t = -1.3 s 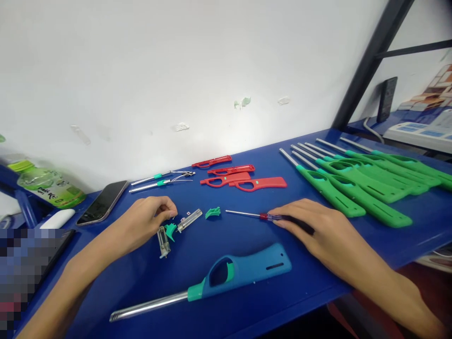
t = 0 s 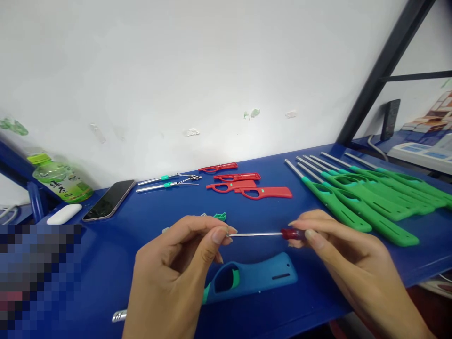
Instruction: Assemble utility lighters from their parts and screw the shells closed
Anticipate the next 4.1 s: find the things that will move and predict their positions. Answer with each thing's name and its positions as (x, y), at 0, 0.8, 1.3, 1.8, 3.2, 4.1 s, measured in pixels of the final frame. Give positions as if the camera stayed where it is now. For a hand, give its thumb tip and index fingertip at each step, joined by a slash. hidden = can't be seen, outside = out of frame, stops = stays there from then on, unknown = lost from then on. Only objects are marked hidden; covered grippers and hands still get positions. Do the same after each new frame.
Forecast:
red and purple handled screwdriver: (285, 234) (297, 231) (311, 238) (334, 250) (280, 247) (271, 245)
blue utility lighter: (225, 283) (225, 283) (225, 283) (217, 286) (192, 295) (192, 298)
small screw: (229, 235) (239, 236) (259, 244) hidden hidden hidden
left hand: (221, 226)/(225, 238) (228, 233)/(236, 239) (250, 240)/(256, 249) (283, 264)/(292, 267) (254, 287)/(256, 259) (250, 288)/(254, 260)
right hand: (302, 231)/(288, 230) (316, 229)/(308, 223) unknown

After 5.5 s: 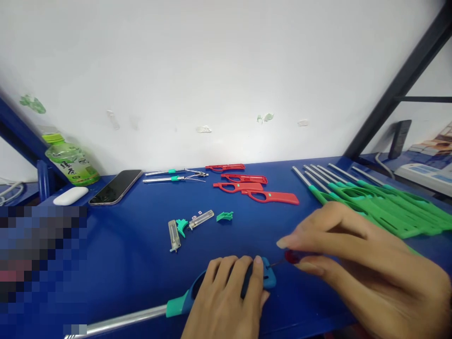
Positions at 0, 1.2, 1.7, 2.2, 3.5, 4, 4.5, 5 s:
red and purple handled screwdriver: (290, 256) hidden hidden (292, 248) (285, 254) (283, 253) (284, 248) hidden
blue utility lighter: (196, 290) hidden hidden (186, 306) (199, 295) stops

